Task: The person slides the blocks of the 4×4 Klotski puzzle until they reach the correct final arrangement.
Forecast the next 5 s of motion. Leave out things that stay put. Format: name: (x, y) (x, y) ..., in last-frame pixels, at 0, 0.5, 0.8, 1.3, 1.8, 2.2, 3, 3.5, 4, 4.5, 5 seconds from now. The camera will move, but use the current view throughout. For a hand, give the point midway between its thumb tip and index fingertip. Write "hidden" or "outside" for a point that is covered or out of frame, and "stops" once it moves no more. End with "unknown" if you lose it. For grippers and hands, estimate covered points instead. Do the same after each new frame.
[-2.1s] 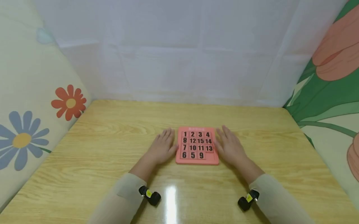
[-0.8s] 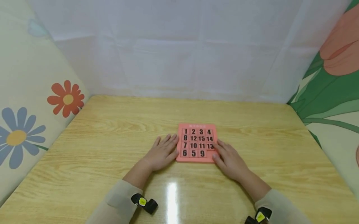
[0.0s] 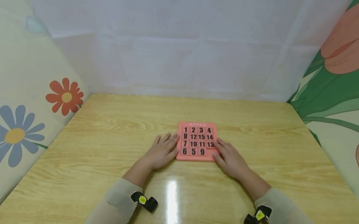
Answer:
pink number 9 tile: (203, 152) (203, 152) (203, 152) (202, 152) (206, 153) (210, 152) (211, 153) (211, 152) (211, 152) hidden hidden
pink number 5 tile: (194, 152) (194, 152) (194, 152) (194, 152) (194, 152) (194, 152) (194, 152) (194, 152) (195, 152) (200, 153) (201, 153)

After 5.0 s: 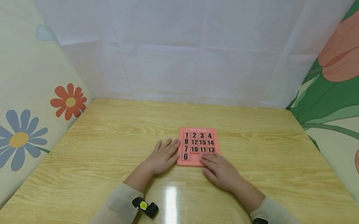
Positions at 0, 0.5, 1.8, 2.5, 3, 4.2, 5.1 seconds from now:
pink number 6 tile: (186, 157) (186, 157) (191, 158) (194, 158) stops
pink number 7 tile: (186, 149) (186, 149) (186, 149) (186, 149) (186, 149) (186, 155) (186, 157)

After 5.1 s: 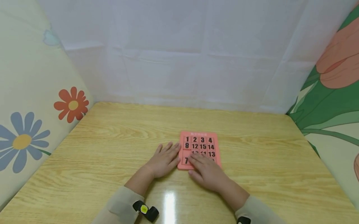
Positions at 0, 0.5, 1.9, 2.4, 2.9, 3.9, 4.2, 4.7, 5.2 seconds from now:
pink number 8 tile: (187, 146) (187, 146) (187, 152) stops
pink number 12 tile: (195, 146) (195, 146) (195, 146) (195, 146) (195, 146) (190, 146) stops
right hand: (177, 163) (176, 152) (175, 159) (175, 159) (180, 154) (176, 152) (176, 151) (175, 151) (179, 151)

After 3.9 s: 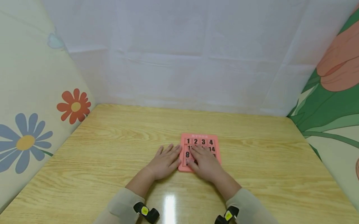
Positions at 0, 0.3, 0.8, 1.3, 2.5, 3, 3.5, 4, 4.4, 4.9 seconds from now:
pink number 15 tile: (204, 149) (204, 149) (204, 149) (204, 149) (199, 149) (196, 149) stops
right hand: (177, 153) (177, 153) (176, 152) (180, 152) (183, 153) (180, 153) (184, 153) (197, 152) (198, 152) unknown

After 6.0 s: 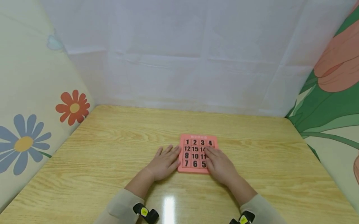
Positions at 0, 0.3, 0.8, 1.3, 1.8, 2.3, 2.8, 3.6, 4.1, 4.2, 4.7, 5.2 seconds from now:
pink number 9 tile: hidden (212, 164) (212, 164) (212, 164) (212, 164) (212, 164) (212, 164) (212, 164) (212, 160) (212, 159) stops

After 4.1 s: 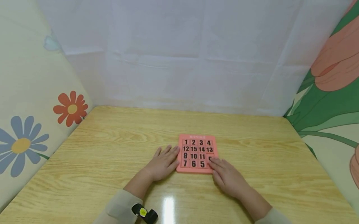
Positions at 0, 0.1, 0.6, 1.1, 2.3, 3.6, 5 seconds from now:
pink number 6 tile: (194, 164) (194, 164) (194, 164) (194, 164) (194, 164) (194, 164) (201, 164)
right hand: (198, 165) (198, 164) (198, 163) (194, 164) (194, 169) (185, 169) (188, 169)

